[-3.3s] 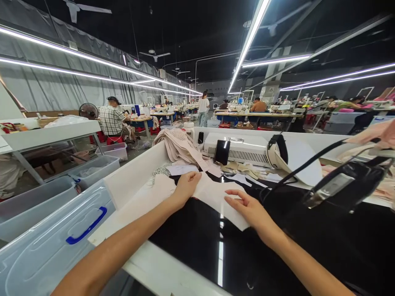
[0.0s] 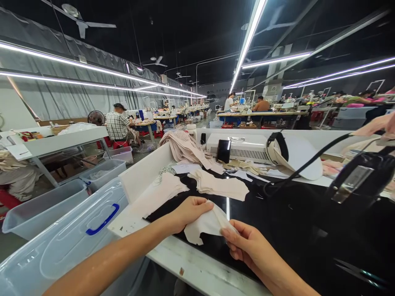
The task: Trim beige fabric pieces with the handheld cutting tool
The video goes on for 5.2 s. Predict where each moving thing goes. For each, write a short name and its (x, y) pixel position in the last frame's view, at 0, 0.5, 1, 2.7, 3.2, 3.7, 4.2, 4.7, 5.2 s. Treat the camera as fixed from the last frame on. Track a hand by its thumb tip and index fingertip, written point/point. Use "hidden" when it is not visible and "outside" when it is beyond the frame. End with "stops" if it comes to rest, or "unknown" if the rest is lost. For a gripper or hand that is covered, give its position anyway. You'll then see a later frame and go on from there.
beige fabric piece: (208, 222) (211, 235) (214, 235) (221, 232) (216, 225) (214, 225) (215, 224) stops
black handheld cutting tool: (351, 189) (351, 189) (351, 189) hidden (319, 188) (316, 197) (319, 205) (317, 203) (316, 202)
left hand: (220, 203)/(208, 214) (230, 214)/(215, 224) (203, 223)/(199, 227) (240, 263)/(242, 233) (230, 242)/(234, 233) (249, 265)/(243, 261) (249, 254)/(244, 259) (249, 256)/(247, 260) (223, 231)/(233, 236)
right hand: (219, 228)/(229, 240) (228, 234)/(222, 239) (231, 219)/(238, 227) unknown

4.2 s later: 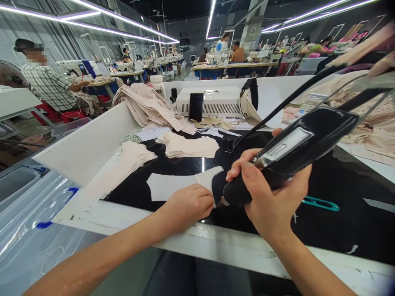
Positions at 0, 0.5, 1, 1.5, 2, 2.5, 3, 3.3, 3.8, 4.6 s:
beige fabric piece: (185, 186) (185, 186) (186, 186) (185, 185) (185, 186) (185, 186) (185, 185) (185, 186) (185, 185) (186, 201)
black handheld cutting tool: (288, 152) (287, 150) (287, 149) (289, 150) (291, 149) (294, 148) (301, 143) (289, 145) (289, 146) (305, 161)
left hand: (214, 204)/(210, 207) (214, 206)/(213, 208) (191, 191)/(201, 193) (212, 214)/(217, 205) (210, 214)/(214, 204) (211, 213)/(215, 204) (211, 213)/(214, 203) (211, 213)/(215, 203) (212, 213)/(214, 203) (203, 222)/(207, 217)
right hand: (234, 163)/(266, 156) (232, 159)/(264, 152) (231, 162)/(263, 154) (232, 160)/(265, 155) (233, 160)/(269, 150) (234, 159)/(271, 145) (240, 153)/(275, 146) (233, 157)/(264, 150) (233, 156)/(266, 149) (238, 170)/(273, 163)

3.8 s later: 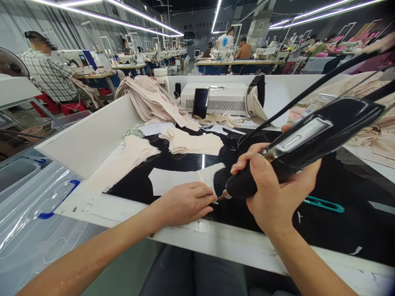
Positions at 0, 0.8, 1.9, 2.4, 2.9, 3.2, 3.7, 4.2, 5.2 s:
beige fabric piece: (188, 182) (189, 197) (183, 199) (184, 198) (183, 198) (184, 198) (185, 198) (187, 197) (188, 196)
black handheld cutting tool: (304, 144) (322, 159) (313, 131) (319, 129) (312, 131) (325, 131) (322, 135) (330, 137) (312, 132)
left hand: (215, 210)/(217, 200) (206, 218)/(209, 214) (224, 198)/(225, 190) (224, 198)/(225, 190) (225, 198)/(227, 189) (225, 198)/(227, 190) (222, 196)/(225, 190) (214, 195)/(215, 200) (211, 197)/(214, 201)
right hand: (244, 153)/(279, 146) (249, 167)/(287, 162) (261, 137)/(290, 132) (264, 135)/(295, 131) (262, 136)/(291, 132) (269, 137)/(300, 135) (265, 141)/(300, 137) (266, 144)/(304, 141) (256, 139)/(290, 135)

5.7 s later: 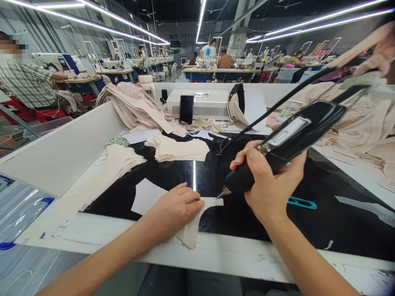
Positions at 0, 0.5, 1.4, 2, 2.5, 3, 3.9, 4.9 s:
beige fabric piece: (175, 206) (174, 206) (178, 201) (179, 203) (181, 202) (181, 200) (179, 202) (178, 204)
black handheld cutting tool: (288, 141) (282, 148) (307, 169) (308, 176) (292, 157) (271, 146) (262, 144) (250, 143)
left hand: (199, 204)/(203, 208) (199, 206)/(202, 208) (180, 205)/(195, 209) (204, 231)/(200, 210) (214, 256)/(209, 210) (216, 257)/(209, 213) (208, 258)/(207, 220) (198, 232)/(200, 211)
right hand: (242, 147)/(269, 147) (237, 154)/(263, 150) (242, 171)/(287, 159) (236, 179)/(281, 175) (240, 157)/(279, 149) (224, 154)/(254, 150) (216, 152)/(248, 146) (210, 154)/(236, 145)

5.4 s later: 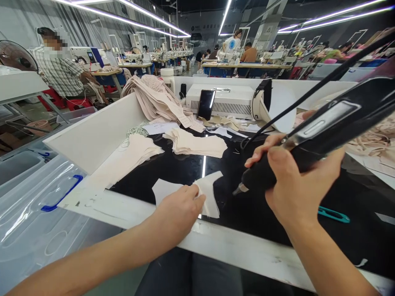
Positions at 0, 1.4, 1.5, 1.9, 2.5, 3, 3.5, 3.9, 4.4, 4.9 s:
beige fabric piece: (188, 195) (188, 196) (188, 196) (188, 196) (188, 196) (192, 210) (196, 219) (198, 221) (200, 219) (198, 226)
black handheld cutting tool: (321, 132) (321, 172) (318, 172) (308, 167) (288, 155) (289, 157) (289, 162) (286, 158) (280, 152) (281, 153)
left hand: (191, 205)/(198, 208) (213, 215)/(218, 216) (214, 214)/(218, 214) (212, 216)/(217, 213) (213, 219)/(220, 214) (227, 243)/(226, 219) (210, 215)/(213, 211) (211, 218)/(216, 213) (213, 220)/(218, 214) (209, 202)/(212, 201)
right hand: (257, 144)/(301, 130) (261, 172)/(293, 155) (260, 172)/(291, 157) (261, 166)/(297, 150) (253, 154)/(283, 144) (251, 159)/(278, 147) (251, 163)/(285, 145) (251, 159)/(282, 146) (242, 153)/(274, 146) (241, 158)/(276, 141)

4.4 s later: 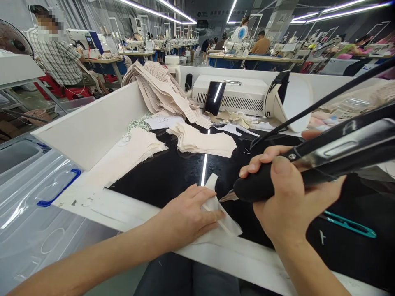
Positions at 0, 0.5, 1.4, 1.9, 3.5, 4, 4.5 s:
beige fabric piece: (204, 220) (203, 227) (201, 225) (201, 225) (244, 208) (211, 165) (207, 142)
black handheld cutting tool: (328, 159) (328, 160) (298, 150) (284, 141) hidden hidden hidden
left hand: (218, 222)/(224, 215) (215, 204)/(217, 202) (205, 207)/(213, 203) (206, 206)/(213, 203) (201, 167)/(201, 170) (205, 143)/(199, 157) (192, 126)/(189, 130)
right hand: (263, 154)/(303, 148) (261, 160)/(304, 142) (252, 149)/(291, 137) (246, 140)/(282, 132) (220, 172)/(221, 187) unknown

